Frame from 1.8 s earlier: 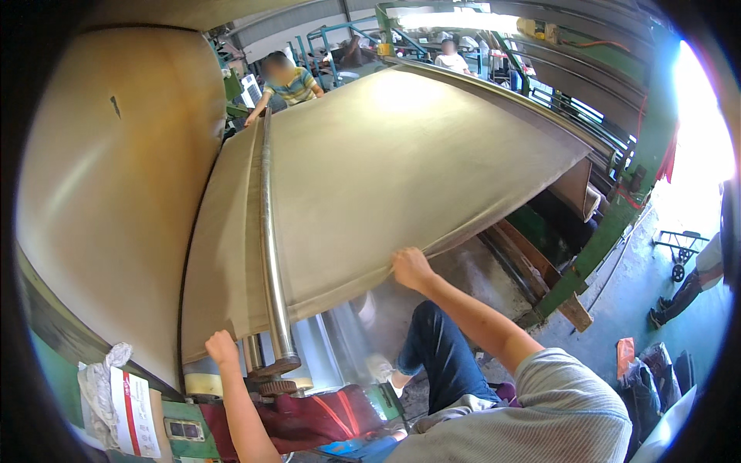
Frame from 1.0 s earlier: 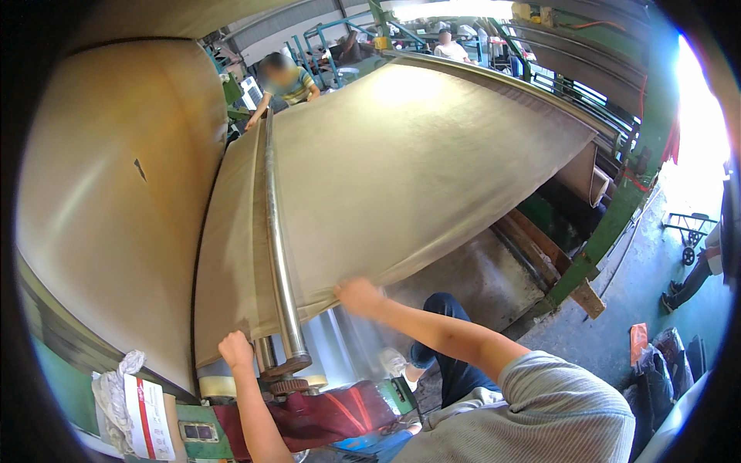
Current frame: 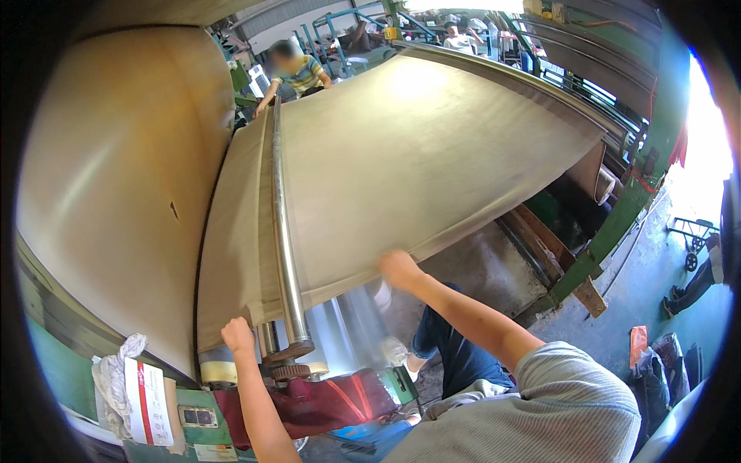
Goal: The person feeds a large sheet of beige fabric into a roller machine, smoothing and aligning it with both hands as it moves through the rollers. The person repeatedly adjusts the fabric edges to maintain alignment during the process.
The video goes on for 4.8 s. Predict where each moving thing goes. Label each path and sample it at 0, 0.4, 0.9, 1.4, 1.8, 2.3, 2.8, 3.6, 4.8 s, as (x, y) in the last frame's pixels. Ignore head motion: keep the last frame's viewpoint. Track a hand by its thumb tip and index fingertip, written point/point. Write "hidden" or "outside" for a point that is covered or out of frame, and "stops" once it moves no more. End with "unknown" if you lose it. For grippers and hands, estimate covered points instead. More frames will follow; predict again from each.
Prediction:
large beige fabric sheet: (370, 174) (370, 176) (362, 172) (358, 183) (356, 180) (354, 173) (375, 175) (373, 168) (375, 175)
right hand: (387, 270)/(384, 266) (359, 284)/(354, 279) (435, 227)/(435, 226) (400, 267)/(399, 265) (371, 274)/(370, 272) (424, 226)/(422, 222) (403, 260)/(403, 258) (386, 257)/(383, 251) (357, 286)/(353, 281)

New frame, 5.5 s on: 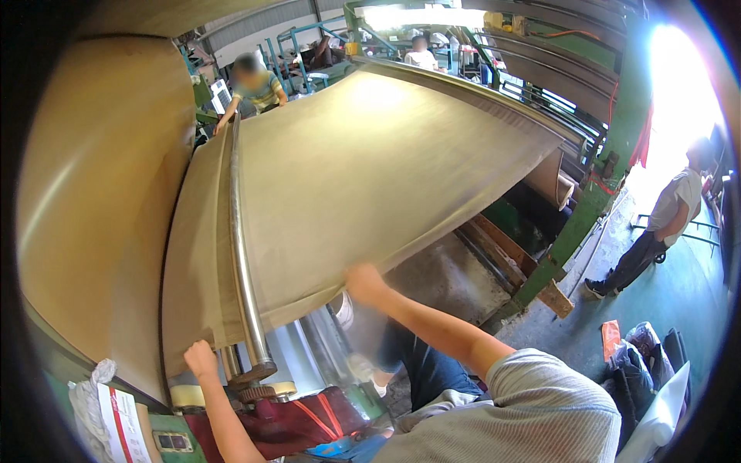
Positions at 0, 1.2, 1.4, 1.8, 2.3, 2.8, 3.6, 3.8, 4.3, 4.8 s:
right hand: (351, 283)/(351, 279) (375, 267)/(377, 265) (361, 277)/(364, 275) (331, 294)/(331, 290) (348, 276)/(343, 272) (372, 273)/(373, 271) (314, 299)/(314, 294) (315, 301)/(312, 295) (370, 261)/(372, 260) (334, 292)/(334, 289)

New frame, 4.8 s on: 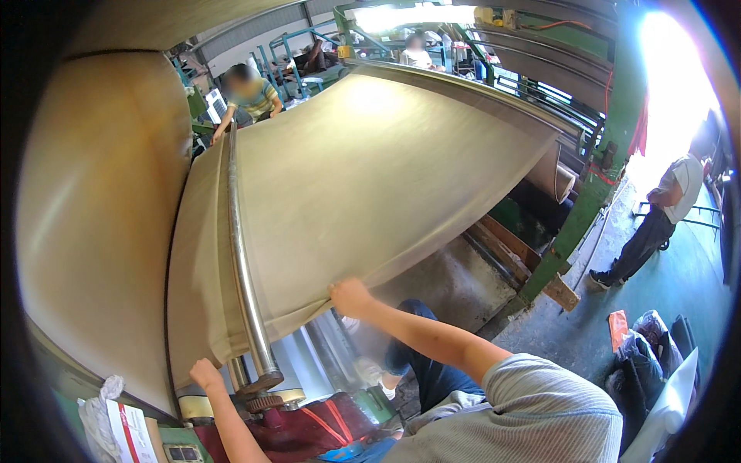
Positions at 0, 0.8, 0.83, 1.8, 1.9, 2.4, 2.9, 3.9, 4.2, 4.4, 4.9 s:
large beige fabric sheet: (328, 197) (344, 185) (344, 185) (351, 185) (351, 187) (353, 186) (351, 185) stops
right hand: (339, 297)/(338, 294) (373, 255)/(376, 255) (368, 259)/(372, 260) (305, 315)/(304, 314) (304, 310)/(302, 307) (358, 270)/(361, 272) (321, 296)/(324, 295) (352, 276)/(355, 274) (332, 294)/(334, 292) (319, 303)/(321, 299) (369, 245)/(370, 241)

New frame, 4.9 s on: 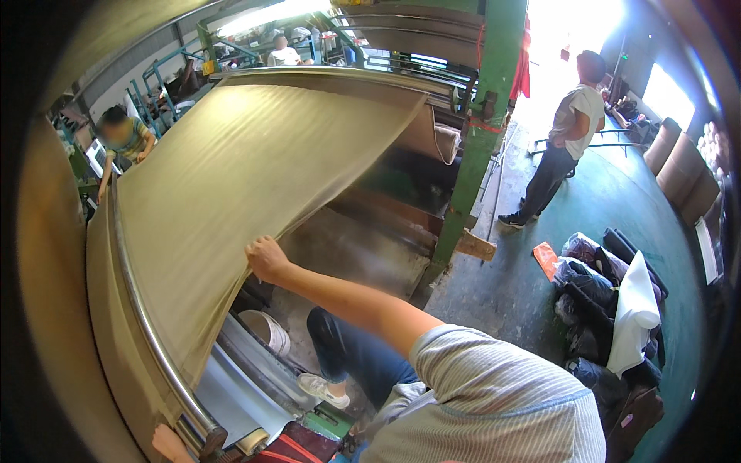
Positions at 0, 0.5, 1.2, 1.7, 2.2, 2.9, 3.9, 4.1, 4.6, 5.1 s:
right hand: (253, 268)/(253, 264) (248, 318)/(250, 314) (224, 351)/(220, 346) (276, 280)/(277, 278) (252, 321)/(252, 316) (241, 315)/(239, 310) (241, 335)/(241, 331) (233, 347)/(231, 342) (264, 265)/(265, 262) (257, 325)/(258, 321)

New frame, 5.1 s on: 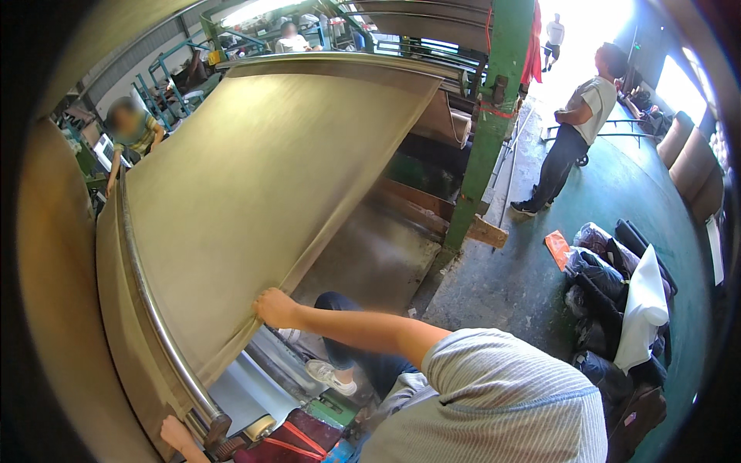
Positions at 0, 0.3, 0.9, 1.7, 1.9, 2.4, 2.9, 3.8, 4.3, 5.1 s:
right hand: (263, 313)/(264, 310) (246, 333)/(246, 327) (264, 258)/(266, 256) (254, 338)/(255, 335) (245, 353)/(243, 346) (269, 249)/(271, 244) (264, 301)/(269, 299) (253, 272)/(251, 267) (262, 299)/(264, 295) (234, 346)/(229, 343)

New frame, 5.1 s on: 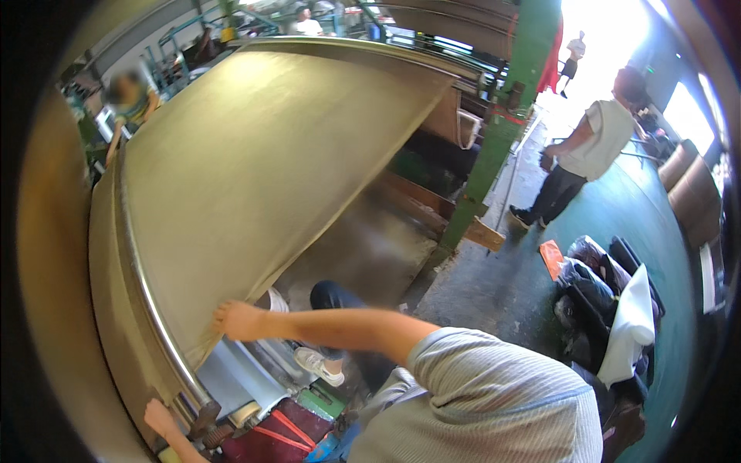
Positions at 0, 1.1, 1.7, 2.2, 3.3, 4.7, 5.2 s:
large beige fabric sheet: (235, 181) (214, 198) (223, 172) (236, 181) (241, 167) (231, 170) (218, 185)
right hand: (230, 325)/(226, 322) (246, 300)/(244, 295) (282, 243)/(282, 239) (257, 294)/(257, 290) (277, 248)/(279, 245) (275, 233)/(276, 229) (267, 282)/(265, 278)

